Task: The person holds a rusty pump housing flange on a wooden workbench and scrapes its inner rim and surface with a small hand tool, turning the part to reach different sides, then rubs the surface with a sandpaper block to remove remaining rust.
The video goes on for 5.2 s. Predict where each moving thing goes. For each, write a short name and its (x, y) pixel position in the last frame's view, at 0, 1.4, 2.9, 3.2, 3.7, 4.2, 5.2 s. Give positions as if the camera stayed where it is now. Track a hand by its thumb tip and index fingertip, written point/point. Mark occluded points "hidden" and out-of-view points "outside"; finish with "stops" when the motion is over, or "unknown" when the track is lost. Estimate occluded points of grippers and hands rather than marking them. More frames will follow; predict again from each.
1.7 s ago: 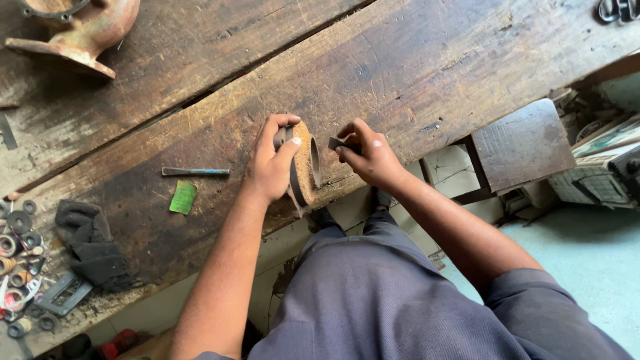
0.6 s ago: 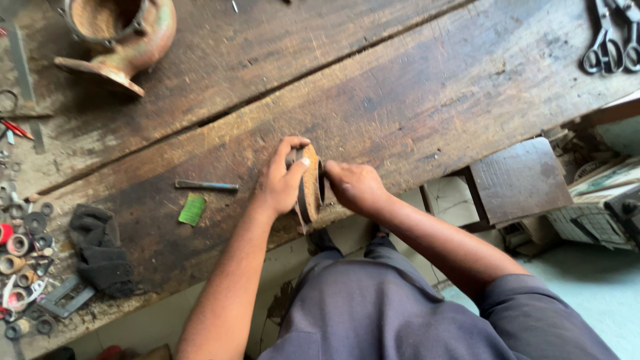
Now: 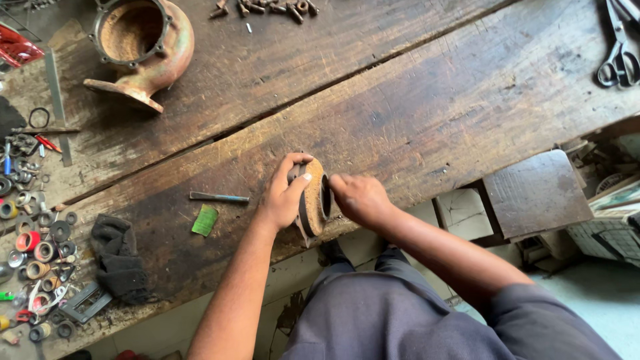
rusty round pump housing flange: (311, 198) (306, 182) (320, 169) (319, 169) (318, 170) (318, 170) (309, 173)
small dark sandpaper piece: (329, 185) (357, 185) (338, 184) (336, 184) (334, 180) (334, 171) (331, 170)
left hand: (306, 176)/(307, 159) (299, 158)/(288, 130) (315, 155)/(316, 139) (312, 154)/(314, 139) (306, 152)/(310, 139) (305, 152)/(309, 139) (294, 150)/(295, 134)
right hand: (338, 194)/(339, 191) (358, 188)/(362, 182) (339, 186)/(344, 178) (335, 184)/(342, 178) (338, 181)/(344, 176) (343, 178)/(344, 173) (341, 175)/(340, 171)

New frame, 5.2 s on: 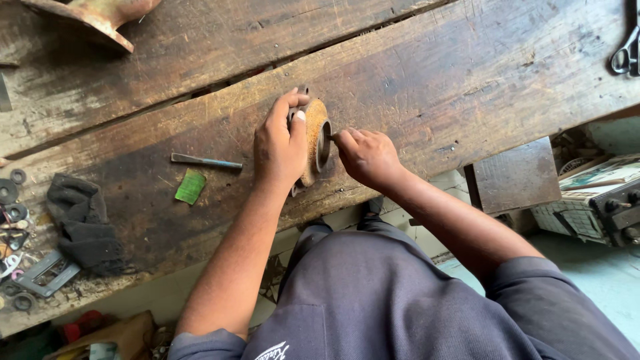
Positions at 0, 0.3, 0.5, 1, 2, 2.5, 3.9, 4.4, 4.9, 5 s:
rusty round pump housing flange: (312, 141) (317, 139) (316, 139) (321, 137) (316, 139) (327, 137) stops
small dark sandpaper piece: (332, 138) (336, 131) (335, 131) (338, 145) (332, 131) (338, 133) (337, 125) (338, 133) (337, 146) (333, 131)
left hand: (297, 114)/(299, 95) (304, 113)/(309, 101) (301, 112)/(307, 97) (311, 117)/(317, 100) (301, 113)/(305, 100) (314, 118)/(320, 103) (311, 111)/(317, 96) stops
right hand: (342, 145)/(341, 140) (339, 139)/(339, 134) (339, 141)/(338, 134) (341, 147)/(346, 146) (349, 143)/(335, 127) (344, 142)/(344, 138) (344, 134)/(345, 131) (338, 137)/(344, 133) (336, 150)/(338, 136) (339, 139)/(345, 131)

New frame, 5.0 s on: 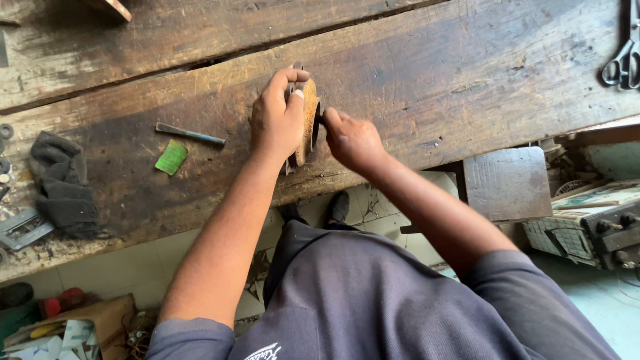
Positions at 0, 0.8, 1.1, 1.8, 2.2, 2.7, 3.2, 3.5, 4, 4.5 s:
rusty round pump housing flange: (307, 119) (298, 122) (300, 121) (308, 120) (315, 117) (315, 115) (316, 116) (317, 114) (319, 114) (324, 111)
small dark sandpaper piece: (321, 119) (312, 128) (315, 131) (323, 124) (326, 140) (327, 137) (328, 133) (326, 139) (326, 137) (335, 129)
left hand: (296, 90)/(302, 76) (285, 93)/(292, 80) (286, 92)/(292, 78) (298, 94)/(302, 80) (306, 95)/(310, 82) (307, 94)/(310, 80) (308, 93)/(313, 80) (308, 93)/(315, 78) (311, 94)/(316, 80) (317, 92)/(323, 78)
right hand: (326, 127)/(333, 120) (326, 134)/(327, 124) (324, 142)/(325, 124) (332, 135)/(336, 124) (326, 146)/(329, 134) (327, 139)/(331, 128) (331, 133)/(337, 128) (327, 140)/(331, 128) (332, 138)/(333, 129) (339, 132)/(342, 127)

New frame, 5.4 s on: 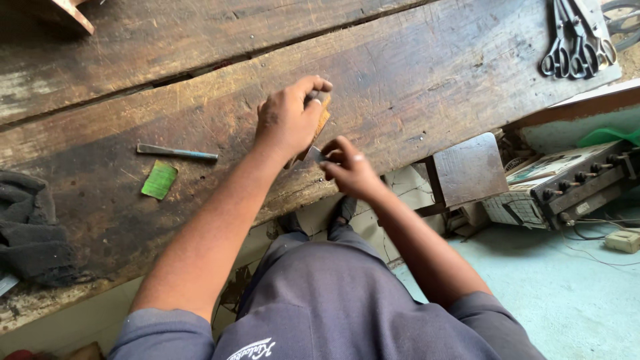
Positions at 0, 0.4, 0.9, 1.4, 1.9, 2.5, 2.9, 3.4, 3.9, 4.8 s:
rusty round pump housing flange: (318, 120) (320, 121) (323, 115) (317, 122) (320, 118) (317, 123) (316, 126) (306, 126) (316, 127) (314, 127)
small dark sandpaper piece: (318, 156) (334, 153) (332, 136) (331, 129) (331, 132) (322, 145) (322, 138) (321, 142) (318, 147) (321, 135)
left hand: (318, 100)/(325, 89) (317, 102)/(325, 89) (319, 105)/(326, 87) (313, 98)/(320, 85) (315, 99)/(322, 84) (314, 102)/(321, 87) (313, 102)/(321, 86) (302, 96)/(310, 82) (315, 103)/(322, 86) (313, 100)/(320, 84)
right hand: (321, 165)/(324, 155) (339, 158)/(342, 154) (327, 140)/(340, 140) (325, 133)/(337, 135) (326, 136)/(338, 137) (318, 142)/(328, 141) (317, 141)/(329, 141) (325, 149)/(330, 134) (320, 152)/(327, 145) (326, 145)/(327, 138)

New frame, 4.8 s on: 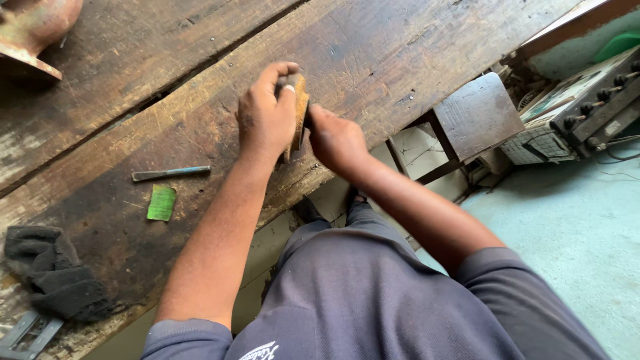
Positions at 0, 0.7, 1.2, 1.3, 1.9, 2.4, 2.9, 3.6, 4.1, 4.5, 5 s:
small dark sandpaper piece: (309, 121) (312, 117) (312, 117) (308, 128) (312, 128) (315, 124) (319, 117) (314, 123) (312, 121) (318, 129) (335, 134)
left hand: (287, 87)/(291, 69) (283, 85)/(288, 68) (288, 83)/(292, 69) (284, 85)/(289, 66) (289, 85)/(294, 67) (296, 84)/(298, 70) (296, 84)/(301, 69) (296, 84)/(300, 68) (295, 79)/(297, 66) (274, 79)/(276, 62) (264, 75)/(278, 64)
right hand: (317, 130)/(316, 122) (312, 123)/(315, 118) (313, 123)/(320, 117) (312, 133)/(313, 121) (311, 134)/(312, 121) (309, 129)/(314, 120) (313, 124)/(320, 119) (310, 134)/(316, 120) (311, 122)/(317, 112) (310, 131)/(312, 121) (281, 136)/(303, 81)

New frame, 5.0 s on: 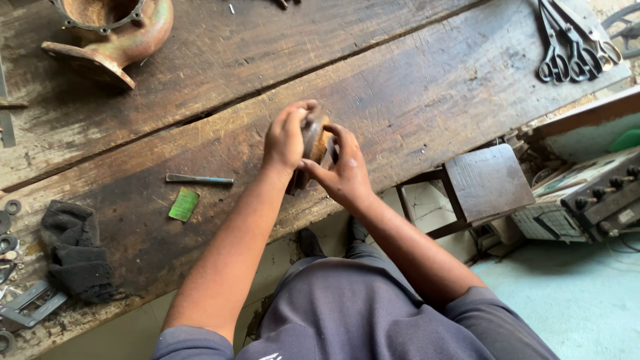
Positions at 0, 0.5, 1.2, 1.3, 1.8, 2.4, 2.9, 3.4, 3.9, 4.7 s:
rusty round pump housing flange: (315, 146) (335, 160) (343, 163) (346, 166) (333, 155) (329, 152) (338, 165) (344, 168) stops
small dark sandpaper piece: (350, 172) (365, 180) (395, 174) (397, 167) (358, 118) (357, 98) (372, 138) (378, 150) (390, 162) (388, 154)
left hand: (297, 112)/(310, 104) (343, 142)/(346, 114) (313, 133)/(307, 117) (297, 144)/(292, 131) (282, 173)/(272, 158) (310, 175)/(293, 181) (358, 209)/(349, 220) (330, 207)/(321, 210) (312, 188)/(313, 189) (275, 261)/(265, 271)
right hand: (301, 164)/(329, 121) (338, 184)/(357, 139) (379, 186)/(381, 155) (379, 178)/(382, 151) (355, 133)/(336, 121) (351, 101)/(343, 97) (362, 155)/(358, 134) (363, 161)/(358, 146) (380, 166)/(376, 156) (376, 160)/(372, 150)

